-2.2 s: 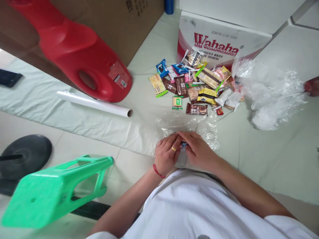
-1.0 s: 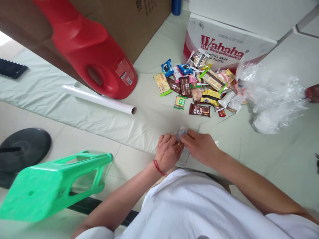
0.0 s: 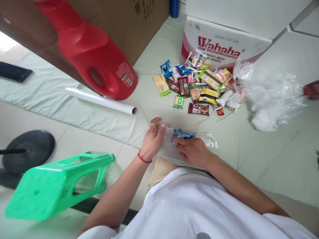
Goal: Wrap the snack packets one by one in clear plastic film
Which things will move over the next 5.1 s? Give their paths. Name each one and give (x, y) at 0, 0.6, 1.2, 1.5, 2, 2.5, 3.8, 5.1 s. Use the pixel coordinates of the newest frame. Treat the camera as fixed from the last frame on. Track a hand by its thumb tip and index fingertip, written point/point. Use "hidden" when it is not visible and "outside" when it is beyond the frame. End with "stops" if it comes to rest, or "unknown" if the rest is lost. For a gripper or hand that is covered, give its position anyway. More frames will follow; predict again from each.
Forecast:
blue snack packet: (183, 136) (183, 135) (184, 138) (184, 138) (183, 136) (186, 135) (202, 134) hidden
clear plastic film sheet: (187, 137) (188, 137) (190, 142) (192, 144) (184, 136) (186, 134) (202, 134) hidden
left hand: (165, 127)/(162, 121) (174, 136)/(177, 136) (178, 147)/(186, 136) (179, 146)/(186, 136) (179, 147)/(186, 142) (178, 129)/(178, 124) (202, 136)/(203, 128) unknown
right hand: (181, 151)/(178, 151) (182, 151)/(174, 148) (198, 140)/(200, 141) (203, 149)/(205, 151) (182, 128)/(184, 131) (174, 148)/(171, 147) (204, 134)/(200, 128) unknown

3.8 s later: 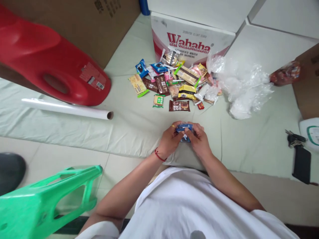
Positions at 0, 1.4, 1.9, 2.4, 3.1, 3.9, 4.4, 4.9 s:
blue snack packet: (185, 131) hidden (289, 69) stops
clear plastic film sheet: (185, 131) hidden (289, 69) stops
clear plastic film sheet: hidden hidden hidden (238, 101) (207, 118) (200, 115) (191, 123) (200, 119)

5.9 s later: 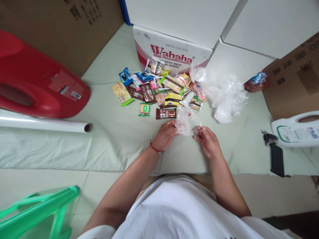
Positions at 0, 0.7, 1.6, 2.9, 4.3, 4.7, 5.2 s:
clear plastic film sheet: (184, 121) (183, 133) (182, 142) (175, 133) (163, 139) (162, 141) (167, 149)
left hand: (178, 129)/(175, 127) (177, 129)/(177, 136) (180, 131)/(174, 137) (149, 131)/(146, 134) (153, 154)/(152, 157) (150, 151)/(150, 148) (133, 149)/(135, 153)
right hand: (204, 127)/(200, 128) (195, 127)/(194, 126) (189, 135)/(193, 127) (200, 134)/(202, 134) (168, 145)/(169, 140) (163, 150)/(161, 150) (193, 155)/(195, 148)

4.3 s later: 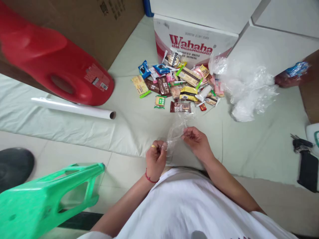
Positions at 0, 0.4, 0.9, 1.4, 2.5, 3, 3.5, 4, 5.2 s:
clear plastic film sheet: (176, 131) (176, 132) (179, 141) (183, 139) (183, 136) (182, 137) (180, 137) (180, 138) (178, 141)
left hand: (166, 145)/(165, 147) (164, 141)/(164, 139) (148, 138)/(150, 141) (152, 148)/(151, 148) (156, 122)/(160, 123) (155, 121)/(159, 120) (158, 122)/(158, 118) (160, 118)/(160, 119) (158, 121)/(155, 111)
right hand: (181, 138)/(182, 133) (176, 142)/(174, 141) (205, 151)/(207, 144) (162, 145)/(160, 130) (169, 155)/(162, 150) (175, 146)/(169, 139) (169, 161)/(157, 158) (156, 167)/(147, 161) (193, 102)/(191, 88)

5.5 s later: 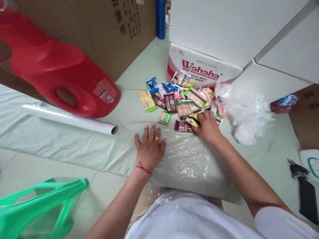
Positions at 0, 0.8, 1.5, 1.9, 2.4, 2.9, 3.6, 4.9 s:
green-ended cracker packet: (196, 98) (193, 97) (197, 86) (191, 94) (143, 97) (146, 107) (179, 159) (175, 158)
green-ended cracker packet: (148, 101) (148, 101) (148, 101) (148, 101) (145, 104) (145, 109) (178, 161) hidden
yellow snack packet with dark stripe: (193, 121) (215, 134) stops
right hand: (193, 126)/(196, 117) (193, 105)/(199, 96) (195, 89)/(201, 91) (190, 103)/(196, 97) (139, 103)/(149, 96) (148, 114)/(153, 104) (181, 169)/(179, 157) (177, 174)/(178, 156)

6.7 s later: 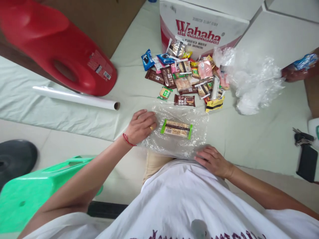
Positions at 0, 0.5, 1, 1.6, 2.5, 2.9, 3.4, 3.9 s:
clear plastic film sheet: (177, 133) (177, 131) (177, 128) (177, 127) (175, 122) (176, 121) (175, 126) (175, 130)
left hand: (152, 125)/(157, 126) (146, 151)/(153, 138) (145, 141)/(156, 136) (150, 135)/(152, 135) (174, 131)/(180, 126) (174, 131)/(180, 126) (173, 130)/(173, 132) (133, 123)/(137, 118)
right hand: (202, 159)/(194, 159) (205, 136)/(204, 137) (204, 121)/(205, 125) (204, 120)/(204, 126) (199, 112)/(197, 111) (174, 104)/(174, 106) (175, 127)/(173, 128) (175, 142)/(174, 143)

